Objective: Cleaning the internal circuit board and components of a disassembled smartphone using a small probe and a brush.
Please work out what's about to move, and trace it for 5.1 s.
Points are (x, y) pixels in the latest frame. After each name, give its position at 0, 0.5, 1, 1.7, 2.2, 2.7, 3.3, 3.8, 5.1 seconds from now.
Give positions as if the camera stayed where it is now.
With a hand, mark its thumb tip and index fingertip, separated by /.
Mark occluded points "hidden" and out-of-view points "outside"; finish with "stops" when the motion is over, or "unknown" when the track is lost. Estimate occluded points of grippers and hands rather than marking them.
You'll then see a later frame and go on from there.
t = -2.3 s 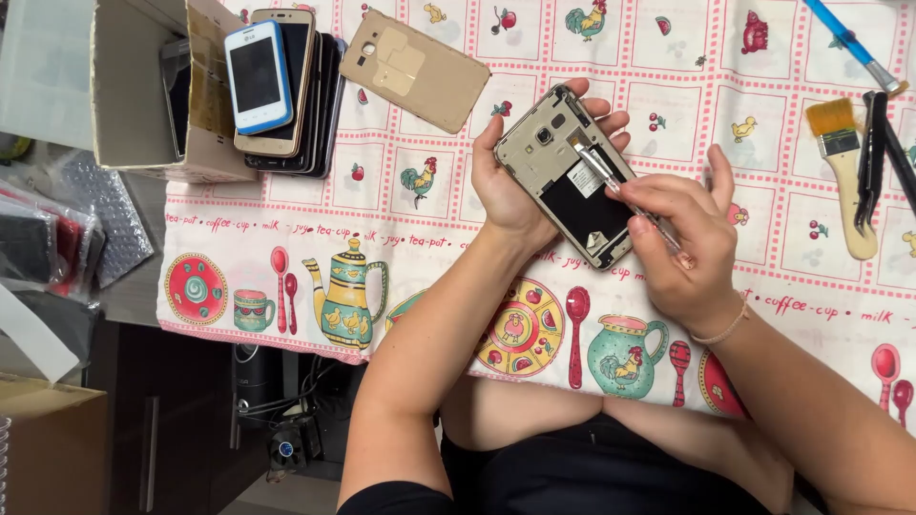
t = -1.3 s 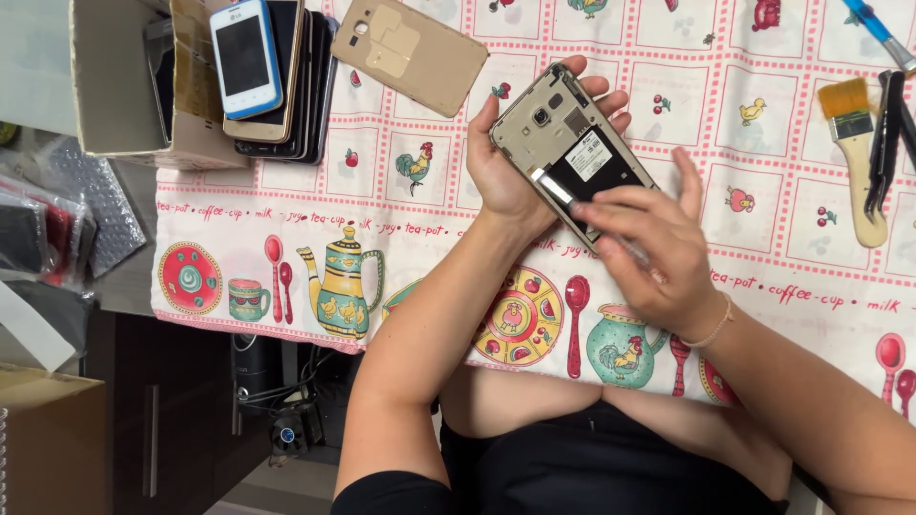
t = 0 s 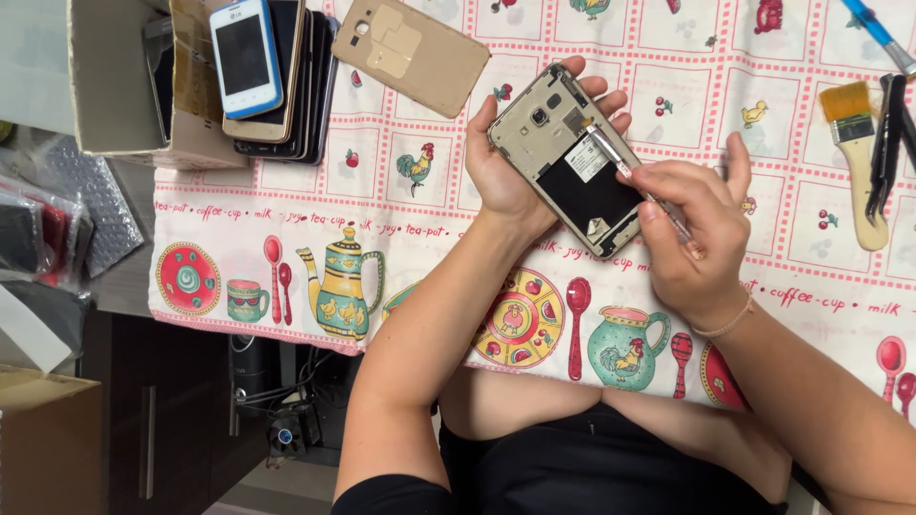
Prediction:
opened gold smartphone: (571, 160) (572, 160) (573, 157) (569, 154) (561, 146) (559, 145) (554, 143) (548, 142) (565, 112)
small brush with clear handle: (643, 190) (623, 211) (603, 237) (607, 244) (608, 245) (609, 245) (622, 255) (641, 266) (684, 142)
left hand: (495, 99)/(576, 66) (497, 101)/(577, 66) (496, 101)/(575, 65) (495, 98)/(571, 63) (464, 88)/(556, 55) (474, 92)/(556, 64) (472, 93)/(550, 67) (466, 96)/(549, 69) (496, 95)/(610, 61)
right hand: (647, 200)/(633, 184) (626, 220)/(613, 206) (609, 245)/(593, 231) (610, 250)/(596, 236) (614, 252)/(597, 235) (613, 251)/(597, 234) (625, 258)/(611, 254) (639, 262)/(632, 267) (666, 200)/(670, 145)

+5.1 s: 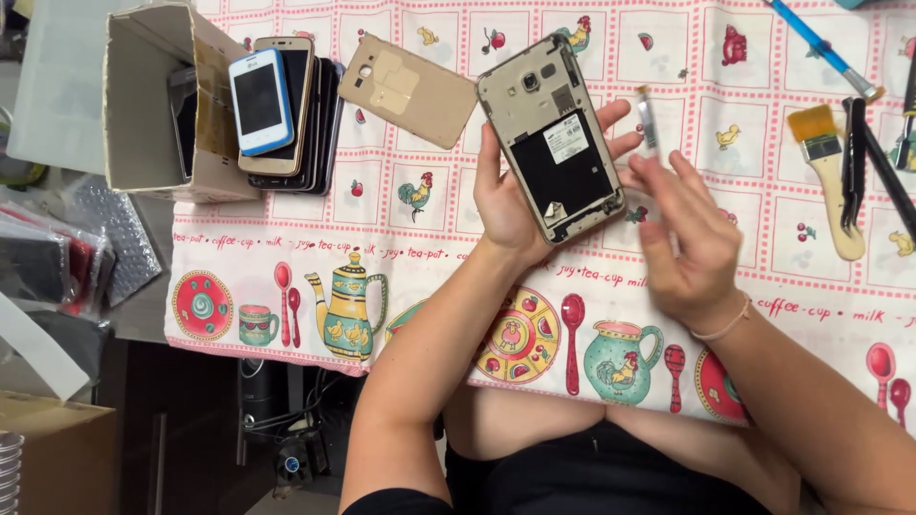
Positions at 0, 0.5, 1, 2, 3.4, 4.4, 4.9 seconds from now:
opened gold smartphone: (551, 140) (560, 144) (562, 148) (554, 146) (539, 140) (521, 136) (514, 135)
small brush with clear handle: (657, 164) (659, 192) (656, 193) (643, 206) (651, 207) (646, 219) (654, 222)
left hand: (487, 127)/(590, 94) (501, 135)/(612, 108) (509, 142)/(612, 116) (499, 143)/(605, 113) (477, 135)/(586, 101) (458, 131)/(564, 89) (450, 129)/(554, 85)
right hand: (645, 217)/(645, 167) (663, 203)/(658, 181) (660, 205)/(654, 189) (650, 211)/(639, 200) (655, 211)/(643, 199) (652, 222)/(638, 212) (659, 225)/(642, 213)

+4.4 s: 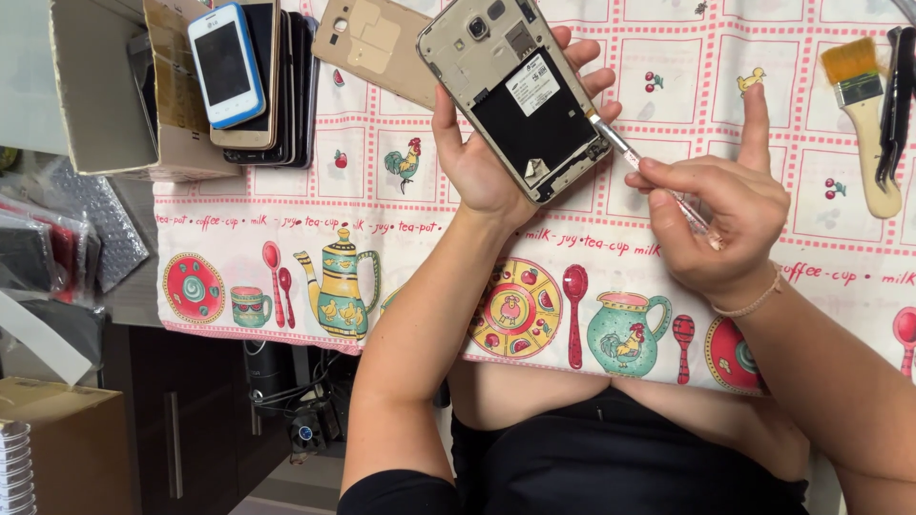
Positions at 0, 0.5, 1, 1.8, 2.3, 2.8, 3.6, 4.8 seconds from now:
opened gold smartphone: (512, 90) (504, 90) (496, 89) stops
small brush with clear handle: (654, 180) (663, 183) (651, 193) (595, 236) (614, 219) (647, 180) (612, 219) (636, 199)
left hand: (442, 88)/(560, 30) (432, 85)/(548, 27) (425, 91)/(530, 22) (421, 94)/(521, 16) (419, 92)/(517, 19) stops
right hand: (661, 183)/(645, 173) (669, 186)/(650, 174) (660, 194)/(642, 187) (606, 236)/(584, 234) (628, 222)/(602, 220) (655, 186)/(640, 176) (623, 222)/(605, 216) (639, 206)/(628, 189)

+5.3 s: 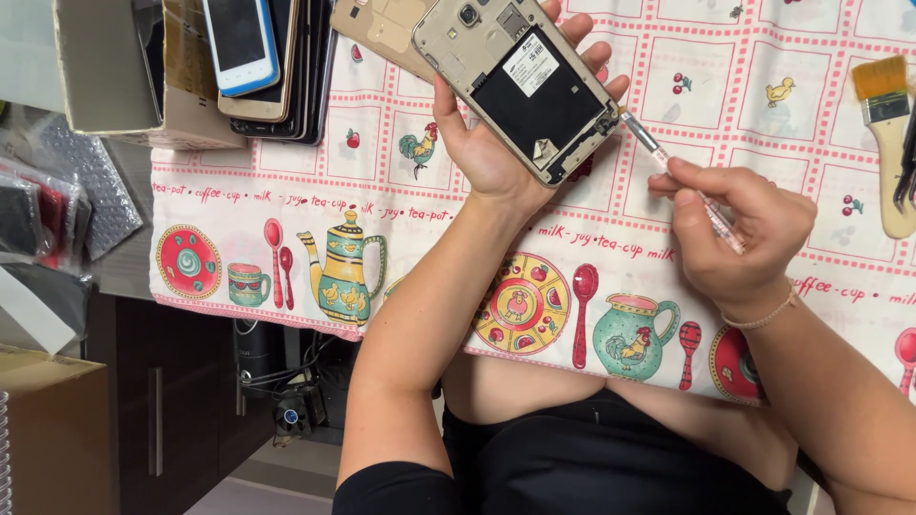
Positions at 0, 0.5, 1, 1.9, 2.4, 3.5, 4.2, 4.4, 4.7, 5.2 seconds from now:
opened gold smartphone: (517, 77) (511, 74) (510, 75) (514, 77) (508, 78) (530, 84) (600, 111) (601, 108) (616, 105) (612, 115)
small brush with clear handle: (681, 180) (632, 217) (624, 222) (675, 183) (657, 203) (685, 186) (670, 183) (654, 214) (672, 224) (659, 220)
left hand: (441, 77)/(551, 8) (438, 79)/(548, 16) (436, 79)/(544, 18) (439, 75)/(553, 20) (435, 78)/(541, 20) (453, 77)/(571, 12) (512, 134)/(655, 63) (519, 140)/(653, 56) (544, 124)/(661, 53) (531, 107)/(658, 52)
right hand: (689, 184)/(676, 167) (638, 225)/(625, 208) (632, 234)/(617, 217) (684, 185)/(670, 174) (662, 206)/(652, 189) (687, 204)/(697, 187) (670, 208)/(677, 191) (655, 226)/(661, 212) (661, 236)/(663, 213) (662, 225)/(648, 200)

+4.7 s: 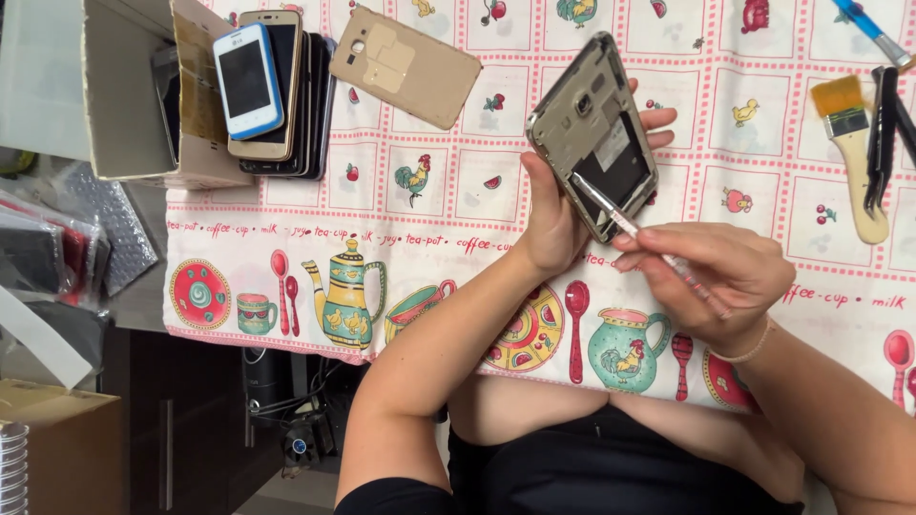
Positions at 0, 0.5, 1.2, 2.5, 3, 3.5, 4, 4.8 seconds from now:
opened gold smartphone: (591, 137) (588, 147) (581, 146) stops
small brush with clear handle: (650, 245) (638, 241) (654, 206) (642, 218) (660, 191) (612, 244) (664, 193) (627, 242)
left hand: (525, 159)/(629, 89) (513, 143)/(626, 89) (505, 143)/(634, 101) (502, 143)/(631, 100) stops
right hand: (641, 256)/(641, 235) (640, 246)/(626, 223) (658, 212)/(647, 193) (645, 228)/(634, 211) (673, 201)/(665, 182) (616, 254)/(607, 238) (667, 204)/(661, 182) (627, 254)/(616, 232)

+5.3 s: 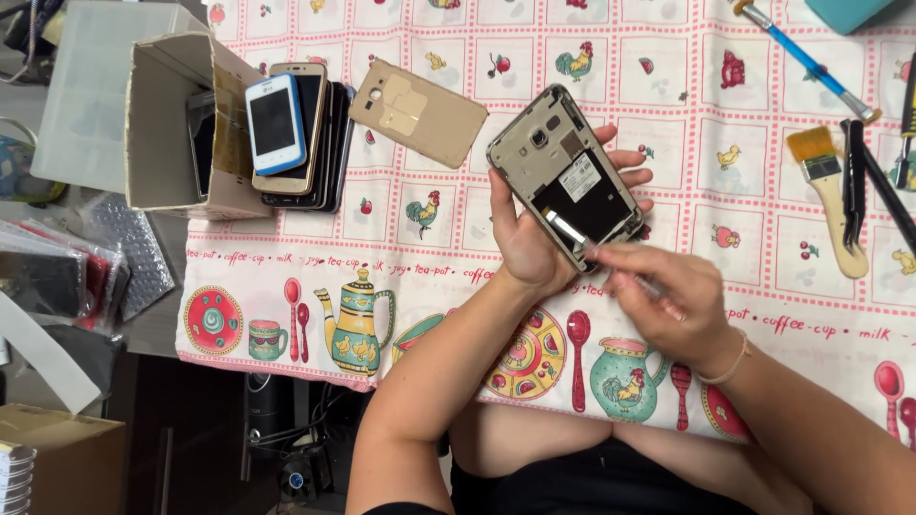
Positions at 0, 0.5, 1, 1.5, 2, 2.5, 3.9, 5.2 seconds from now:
small brush with clear handle: (611, 265) (652, 227) (639, 244) (610, 272) (623, 263) (644, 237) (609, 272) (640, 232)
right hand: (614, 275)/(602, 257) (654, 238)/(650, 220) (635, 250)/(630, 232) (611, 282)/(600, 262) (621, 272)/(611, 254) (644, 247)/(640, 224) (612, 282)/(604, 264) (642, 245)/(635, 222)

